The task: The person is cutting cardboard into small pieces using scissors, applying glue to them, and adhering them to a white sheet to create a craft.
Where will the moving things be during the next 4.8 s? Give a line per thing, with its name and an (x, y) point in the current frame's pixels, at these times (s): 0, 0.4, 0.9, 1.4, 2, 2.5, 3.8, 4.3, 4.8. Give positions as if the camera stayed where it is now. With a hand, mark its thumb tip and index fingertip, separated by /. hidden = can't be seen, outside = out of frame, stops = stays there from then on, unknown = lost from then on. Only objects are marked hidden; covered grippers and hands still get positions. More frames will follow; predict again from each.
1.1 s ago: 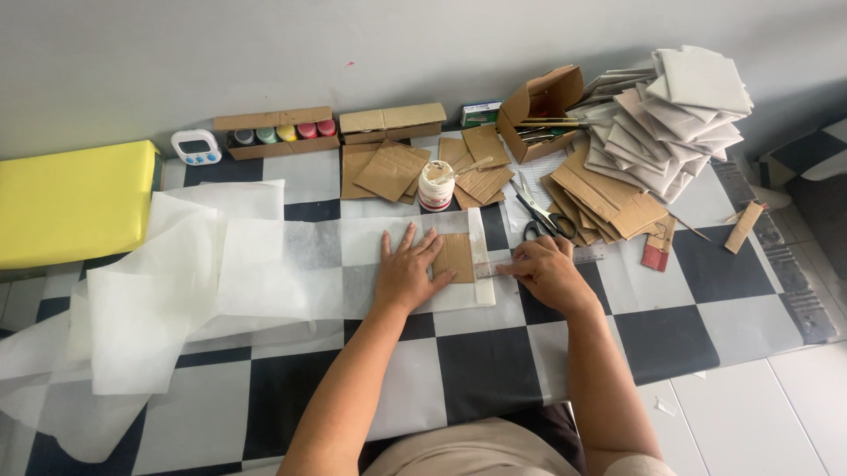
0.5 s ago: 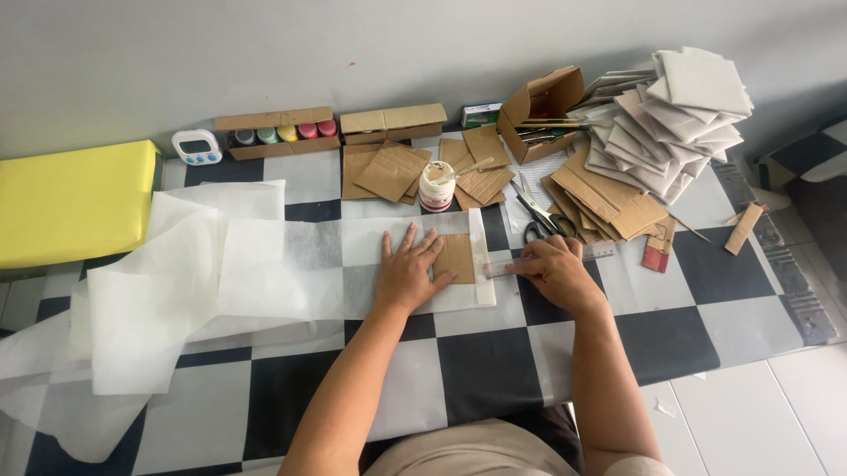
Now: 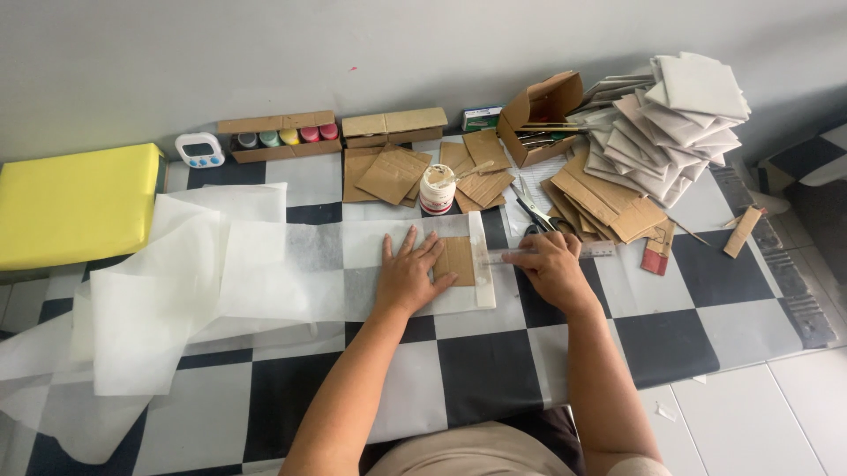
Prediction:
clear plastic ruler: (548, 253) (550, 247) (564, 237) (543, 233) (546, 224) (521, 220) (497, 228) stops
long translucent white sheet: (355, 270) (355, 270) (355, 270) (355, 270) (357, 272) (370, 273) (382, 322) (380, 356) (388, 340)
small brown cardboard square: (454, 262) (454, 262) (454, 262) (454, 262) (454, 262) (464, 261) (457, 258) (387, 262) (382, 245)
left hand: (457, 275)/(442, 243) (456, 275)/(442, 243) (455, 275)/(442, 244) (455, 269)/(438, 232) (409, 283)/(394, 249) (432, 296)/(417, 253) (397, 318)/(406, 281) (384, 336)/(354, 330) (402, 298)/(361, 247)
right hand: (519, 267)/(508, 260) (520, 256)/(507, 249) (531, 240)/(526, 230) (540, 250)/(544, 224) (563, 238)/(564, 217) (539, 230)/(545, 209) (546, 243)/(540, 232) (543, 248)/(541, 235) (544, 247)/(548, 233)

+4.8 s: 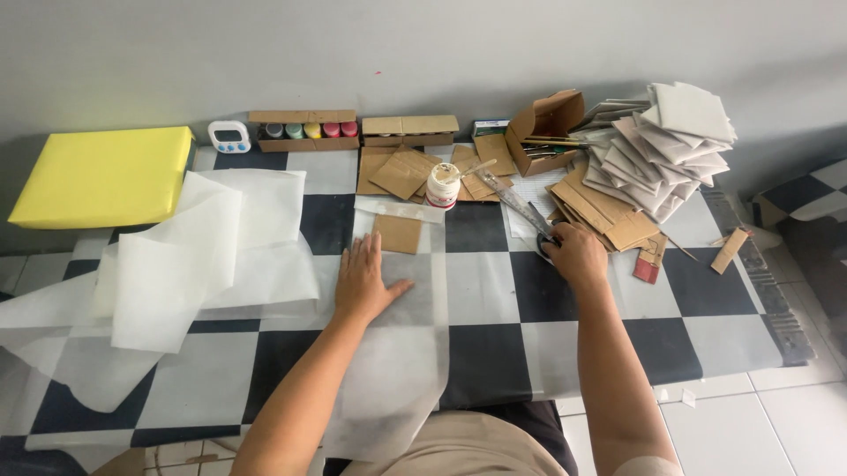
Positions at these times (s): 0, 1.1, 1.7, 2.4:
left hand: (411, 284)/(377, 233) (403, 295)/(375, 248) (397, 274)/(372, 239) (400, 261)/(377, 230)
right hand: (548, 249)/(552, 236) (407, 261)/(412, 252) (414, 244)/(415, 238) (410, 237)/(410, 225)

